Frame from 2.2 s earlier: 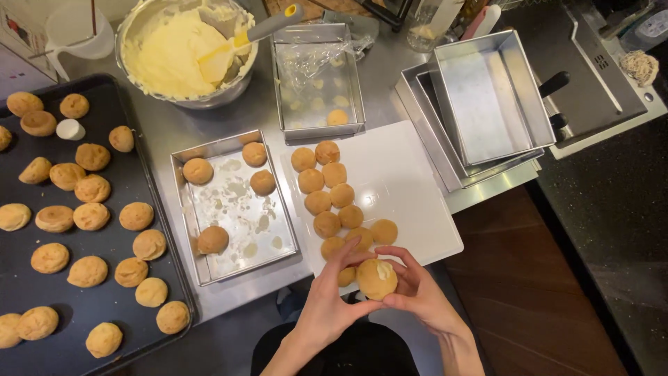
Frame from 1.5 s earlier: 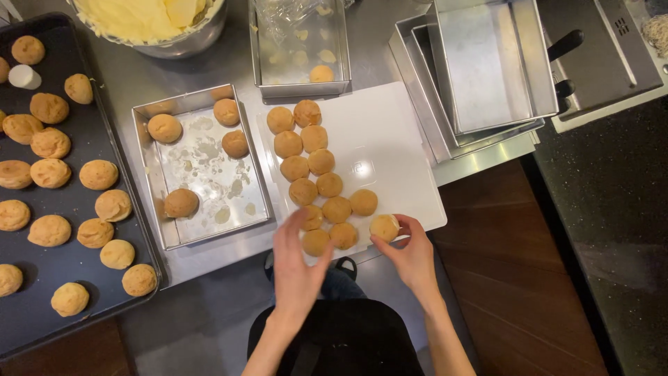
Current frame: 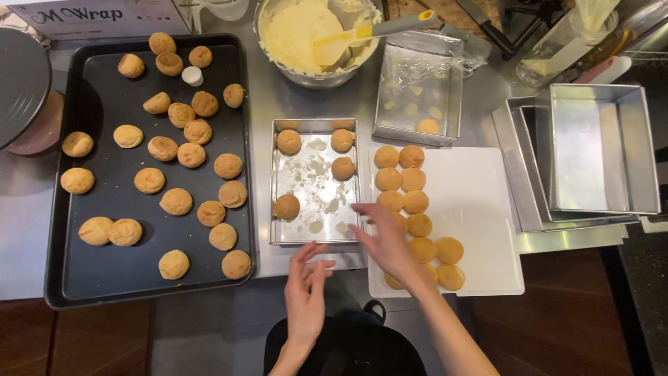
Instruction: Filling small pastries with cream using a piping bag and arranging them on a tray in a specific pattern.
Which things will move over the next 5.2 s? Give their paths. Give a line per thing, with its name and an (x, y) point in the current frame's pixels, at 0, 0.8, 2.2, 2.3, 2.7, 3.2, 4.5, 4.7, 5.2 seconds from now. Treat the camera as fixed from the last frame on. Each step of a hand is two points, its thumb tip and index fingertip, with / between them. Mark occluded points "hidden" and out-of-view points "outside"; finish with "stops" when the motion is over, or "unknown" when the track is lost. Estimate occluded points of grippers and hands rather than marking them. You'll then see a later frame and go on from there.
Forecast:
round golden cream puff: (287, 207) (325, 198) (474, 250) stops
round golden cream puff: (288, 142) (288, 142) (288, 142) (288, 142) (288, 142) (292, 141) (483, 278) stops
left hand: (319, 263)/(316, 243) (260, 249)/(253, 234) (346, 179)/(335, 159) (347, 181)/(337, 154) (351, 176)/(339, 150) (299, 151)/(286, 127) (417, 280)/(396, 257) (416, 285)/(393, 260) (404, 263)/(394, 239)
right hand: (355, 224)/(356, 207) (320, 213)/(329, 186) (504, 261)/(511, 246) (509, 261)/(511, 250) (502, 264)/(498, 255) (508, 272)/(504, 263) (476, 292)/(490, 272) (475, 293)/(491, 273) (516, 291)/(513, 274)

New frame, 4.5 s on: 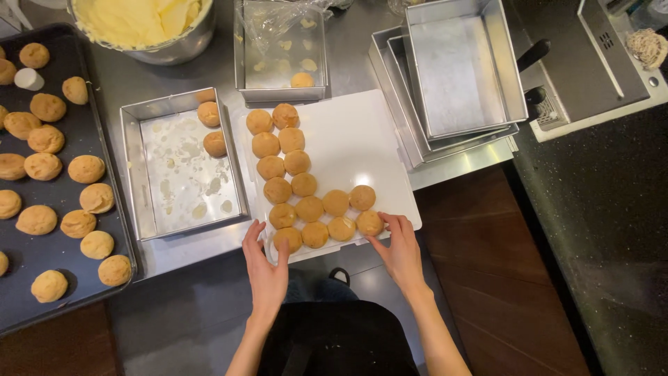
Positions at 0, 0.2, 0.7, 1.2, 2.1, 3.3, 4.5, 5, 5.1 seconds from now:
left hand: (283, 241)/(265, 223) (284, 246)/(267, 227) (262, 227)/(256, 205) (272, 130)/(284, 120) (283, 189)/(296, 176) (308, 268)/(316, 254) outside (145, 147)/(137, 133) (199, 159)/(183, 132)
right hand: (367, 238)/(378, 215) (364, 239)/(377, 216) (387, 228)/(387, 212) (364, 228)/(363, 214) (359, 252)/(357, 239) (356, 229)/(357, 217) (215, 138)/(216, 137) (207, 152)/(209, 137) (213, 168)/(220, 155)

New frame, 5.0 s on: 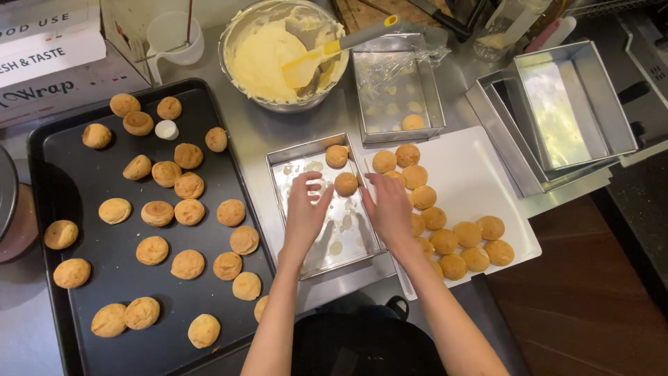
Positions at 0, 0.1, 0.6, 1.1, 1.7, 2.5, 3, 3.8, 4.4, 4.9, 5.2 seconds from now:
round golden cream puff: (345, 184) (344, 182) (349, 184) (392, 217) (529, 199) (492, 188) (486, 200) (379, 211) (401, 178) (414, 220) (415, 217)
left hand: (331, 189)/(318, 176) (348, 196)/(334, 173) (359, 195)/(344, 164) (393, 223)/(391, 201) (419, 231)/(407, 220) (438, 189)/(425, 183) (426, 205)/(404, 208) (390, 205)/(376, 209) (414, 174)/(396, 185) (430, 208)/(414, 217) (432, 207)/(411, 213)
right hand: (363, 190)/(366, 177) (384, 205)/(387, 193) (406, 234)/(401, 225) (385, 227)/(400, 204) (527, 212)/(541, 185) (492, 196)/(502, 175) (484, 209)/(496, 187) (407, 231)/(422, 212) (450, 176)/(441, 177) (448, 208)/(449, 202) (446, 212)/(448, 203)

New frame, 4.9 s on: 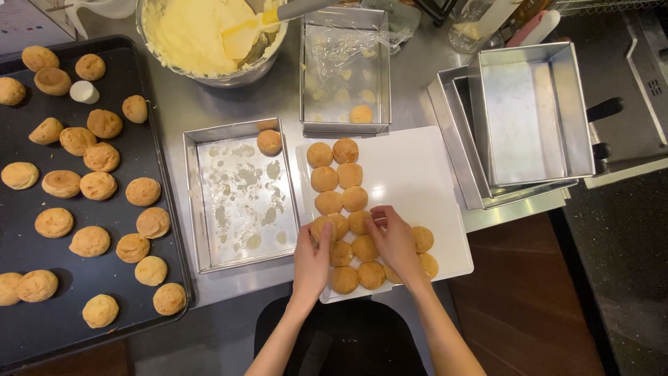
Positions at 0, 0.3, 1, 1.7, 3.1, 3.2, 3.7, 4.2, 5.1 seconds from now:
round golden cream puff: (323, 229) (320, 228) (312, 223) (304, 155) (451, 238) stops
round golden cream puff: (269, 142) (269, 142) (269, 142) (269, 142) (269, 142) (269, 142) (269, 143) (273, 152) (361, 245)
left hand: (331, 221)/(324, 225) (327, 222)/(318, 222) (315, 216)/(311, 218) (305, 146)/(303, 157) (376, 333)/(374, 319) outside/(376, 349) (279, 154)/(253, 139) (281, 164)/(266, 141) (376, 252)/(360, 235)
right hand: (365, 219)/(371, 212) (362, 224)/(368, 214) (339, 234)/(344, 224) (355, 134)/(348, 129) (447, 252)/(446, 224) (444, 253)/(442, 222) (453, 242)/(465, 218) (441, 242)/(446, 225) (504, 295)/(498, 282)

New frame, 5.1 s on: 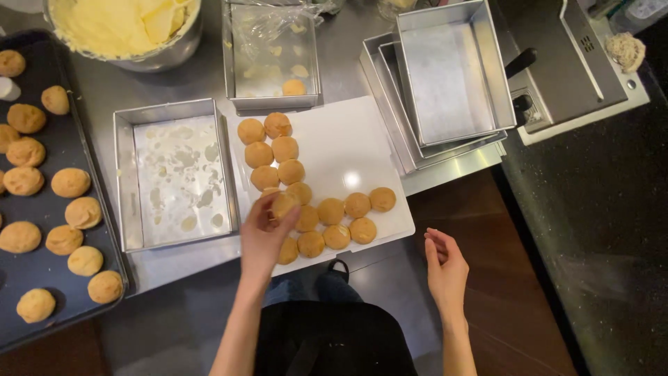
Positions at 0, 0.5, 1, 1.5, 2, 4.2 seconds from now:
round golden cream puff: (284, 206) (208, 187) (199, 192) stops
left hand: (297, 209)/(284, 196) (222, 188)/(194, 183) (91, 236)/(97, 227) (150, 176)/(144, 160) (234, 159)/(227, 146) (470, 259)/(490, 279)
right hand: (431, 242)/(427, 232) (365, 215)/(363, 204) (256, 201)/(257, 191) (347, 71)/(348, 67) outside outside

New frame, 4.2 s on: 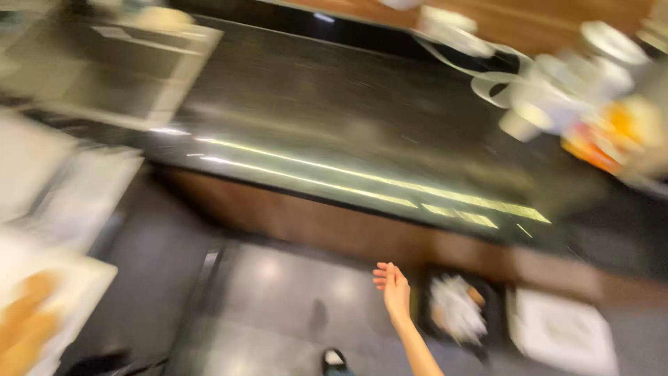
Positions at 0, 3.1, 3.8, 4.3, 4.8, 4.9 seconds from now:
rectangular metal pan with cream smears: hidden (310, 209) (280, 106) hidden hidden hidden
left hand: outside/(36, 283) (283, 243)/(278, 252) (138, 240)/(136, 233) outside (45, 341)/(55, 350) (43, 340)/(53, 342)
right hand: (392, 265)/(377, 266) (477, 276)/(460, 274) (305, 132)/(310, 131) unknown

